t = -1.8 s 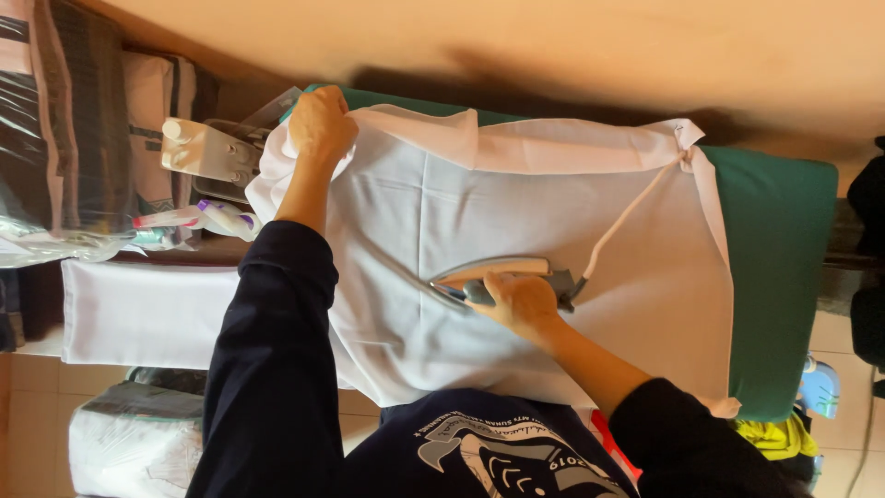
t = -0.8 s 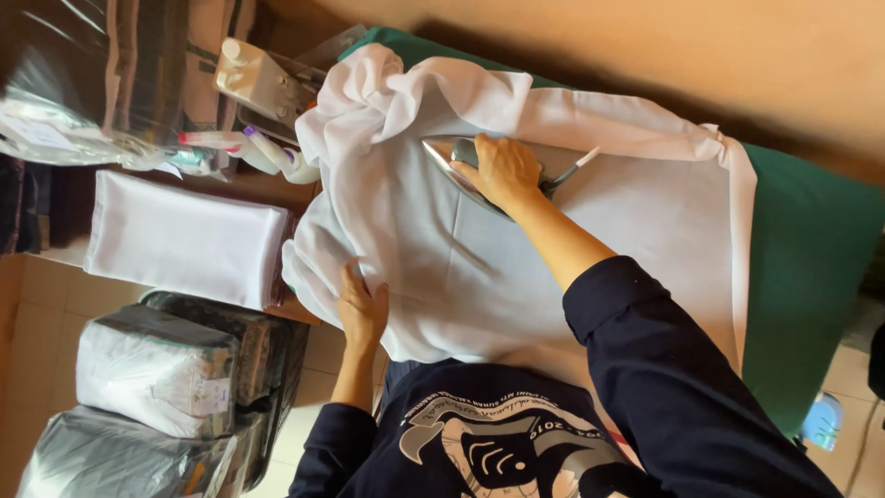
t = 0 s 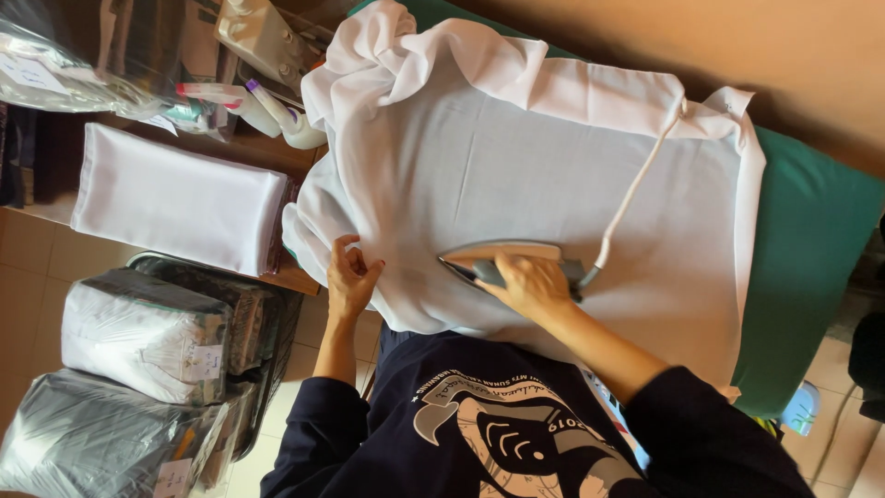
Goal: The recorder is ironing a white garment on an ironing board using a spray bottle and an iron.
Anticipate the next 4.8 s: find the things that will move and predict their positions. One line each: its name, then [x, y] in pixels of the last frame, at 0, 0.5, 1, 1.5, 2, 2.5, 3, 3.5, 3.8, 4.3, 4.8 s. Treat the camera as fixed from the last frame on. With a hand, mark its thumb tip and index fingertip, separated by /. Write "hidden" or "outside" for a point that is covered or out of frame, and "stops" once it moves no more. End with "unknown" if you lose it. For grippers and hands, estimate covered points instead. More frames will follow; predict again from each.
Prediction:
grey electric iron: [512, 267] [476, 249] [508, 288] [453, 184] [494, 240] [477, 209] [513, 174] [500, 231] [530, 194] [482, 240] [567, 152]
sheer white scarf: [526, 201] [524, 198] [530, 203] [523, 204] [524, 209] [520, 201] [530, 210] [527, 207] [530, 211] [528, 222] [525, 215]
left hand: [378, 262]/[359, 238] [375, 266]/[357, 245] [371, 267]/[354, 247] [370, 269]/[352, 249] [374, 269]/[372, 263] [369, 258]/[346, 241] [436, 272]/[429, 244] [418, 266]/[410, 240] [415, 265]/[409, 240] [405, 252]/[387, 229] [445, 235]/[427, 207]
right hand: [479, 283]/[505, 265] [443, 267]/[464, 244] [478, 307]/[499, 285] [418, 196]/[449, 181] [461, 254]/[489, 237] [440, 215]/[469, 202] [477, 176]/[511, 160] [469, 240]/[494, 221] [495, 197]/[527, 182] [449, 247]/[474, 226] [535, 148]/[572, 139]

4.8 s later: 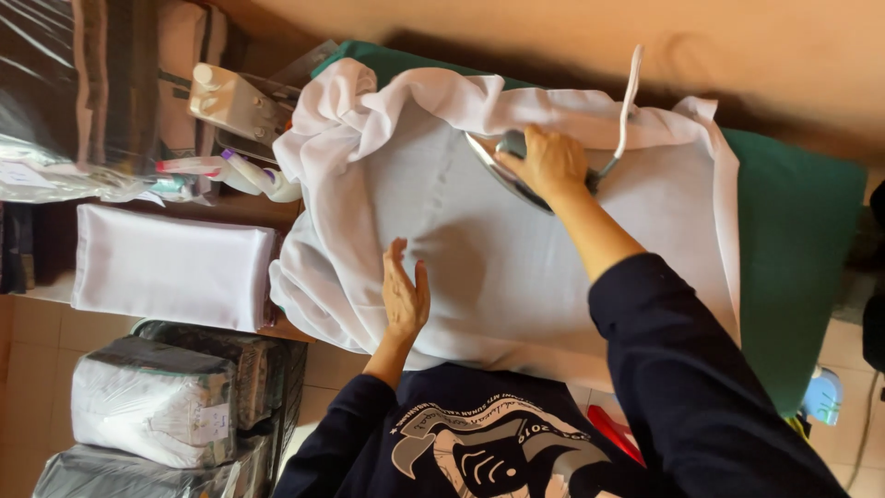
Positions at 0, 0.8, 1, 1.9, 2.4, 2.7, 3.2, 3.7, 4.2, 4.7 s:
grey electric iron: [528, 166] [638, 194] [617, 211] [742, 265] [669, 261] [759, 237] [807, 251] [799, 258] stops
sheer white scarf: [505, 235] [505, 235] [505, 235] [505, 235] [505, 235] [505, 235] [509, 236] [514, 240] [546, 245] [534, 258]
left hand: [418, 262]/[397, 238] [483, 230]/[466, 193] [481, 229]/[464, 193] [469, 227]/[450, 192] [467, 230]/[449, 194] [455, 227]/[446, 197] [411, 227]/[414, 213] [405, 220]/[405, 221] [389, 285]/[389, 288] [376, 352]/[378, 344]
right hand: [493, 167]/[528, 154] [623, 172]/[655, 176] [604, 198]/[630, 201] [747, 253]/[772, 264] [668, 249]/[693, 250] [773, 216]/[802, 227] [800, 253]/[837, 245] [705, 281]/[712, 283] [732, 359]/[733, 349] [696, 403]/[688, 395]

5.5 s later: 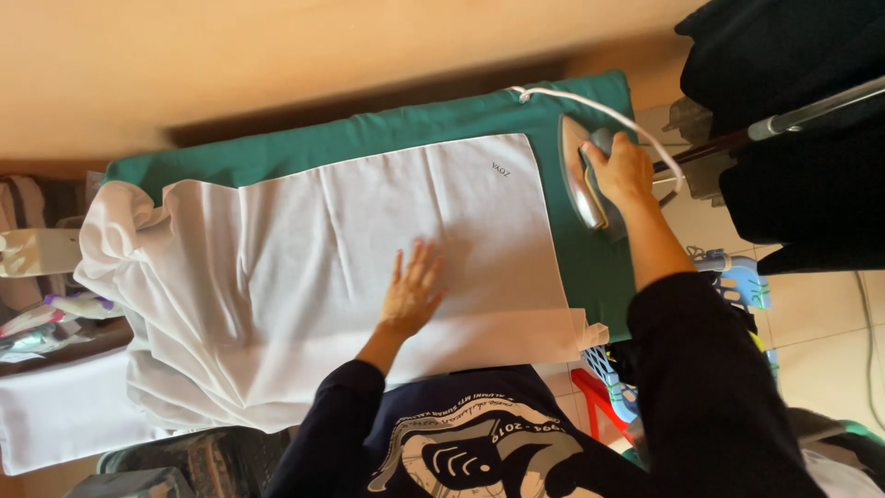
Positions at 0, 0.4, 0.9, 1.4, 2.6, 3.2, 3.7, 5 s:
grey electric iron: [599, 172] [557, 232] [520, 177] [508, 262] [464, 169] [519, 262] [519, 204] [393, 305]
sheer white scarf: [339, 277] [331, 280] [331, 280] [331, 280] [331, 280] [331, 280] [331, 280] [310, 287]
left hand: [440, 290]/[435, 255] [475, 287]/[473, 243] [462, 283]/[456, 241] [426, 281]/[407, 247] [393, 277]/[376, 249] [389, 274]/[372, 247] [387, 276]/[369, 250] [167, 238]/[162, 214]
right hand: [585, 147]/[617, 148] [536, 218]/[567, 214] [503, 157]/[531, 150] [476, 270]/[500, 256] [434, 166]/[461, 153] [486, 273]/[510, 255] [494, 203]/[521, 187] [358, 335]/[372, 314]

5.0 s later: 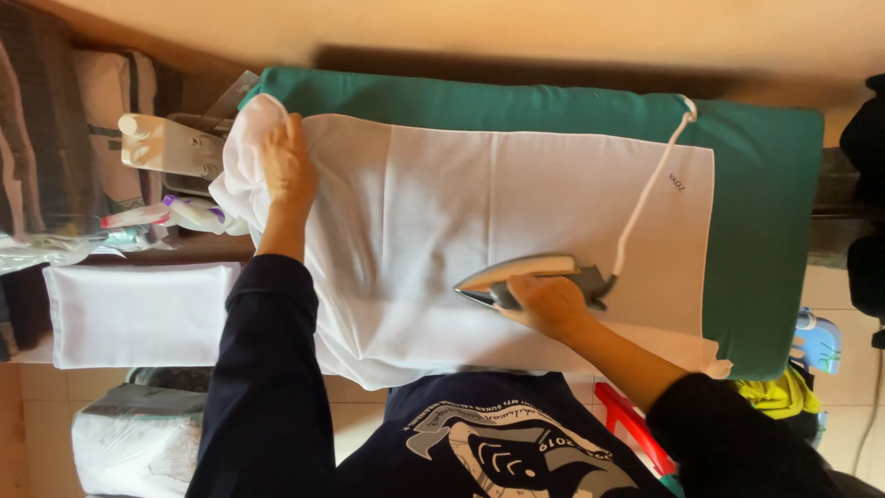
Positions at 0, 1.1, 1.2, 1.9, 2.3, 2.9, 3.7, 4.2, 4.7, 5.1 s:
grey electric iron: [530, 284] [459, 273] [440, 268] [416, 261] [357, 191] [358, 207] [385, 211] [378, 162] [401, 156] [405, 222]
sheer white scarf: [477, 246] [443, 253] [437, 255] [430, 257] [430, 257] [420, 256] stops
left hand: [299, 152]/[303, 124] [314, 266]/[313, 258] [313, 270]/[309, 256] [303, 278]/[293, 260] [303, 279]/[290, 260] [306, 281]/[289, 265] [365, 241]/[333, 210] [368, 231]/[335, 205] [366, 237]/[330, 212] [364, 238]/[328, 213]
right hand: [497, 306]/[517, 289] [428, 293]/[446, 272] [412, 291]/[428, 267] [387, 281]/[404, 255] [323, 199]/[348, 181] [327, 216]/[352, 196] [357, 218]/[379, 196] [351, 161]/[375, 140] [368, 151]/[398, 131] [375, 219]/[398, 202]

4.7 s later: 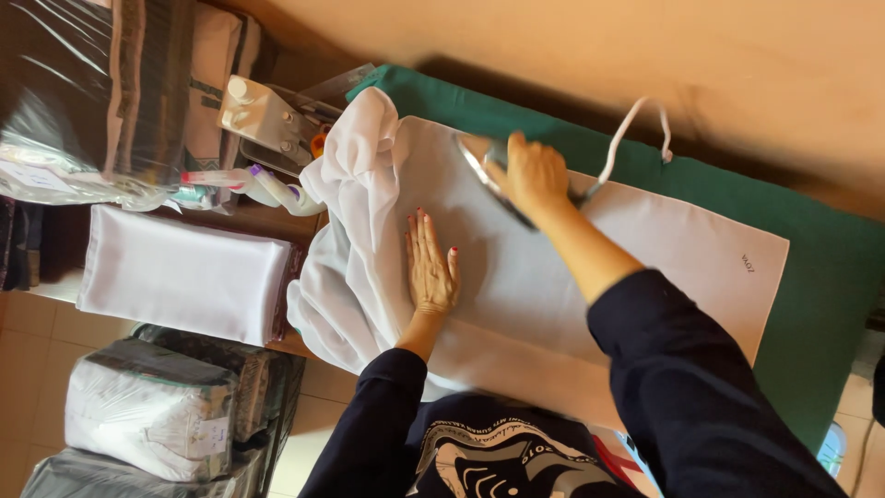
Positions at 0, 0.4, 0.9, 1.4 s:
grey electric iron: [512, 177] [501, 241] [506, 153] [524, 247]
right hand: [482, 166]/[514, 152] [473, 231]/[498, 220] [483, 135]/[512, 129] [501, 233]/[531, 226]

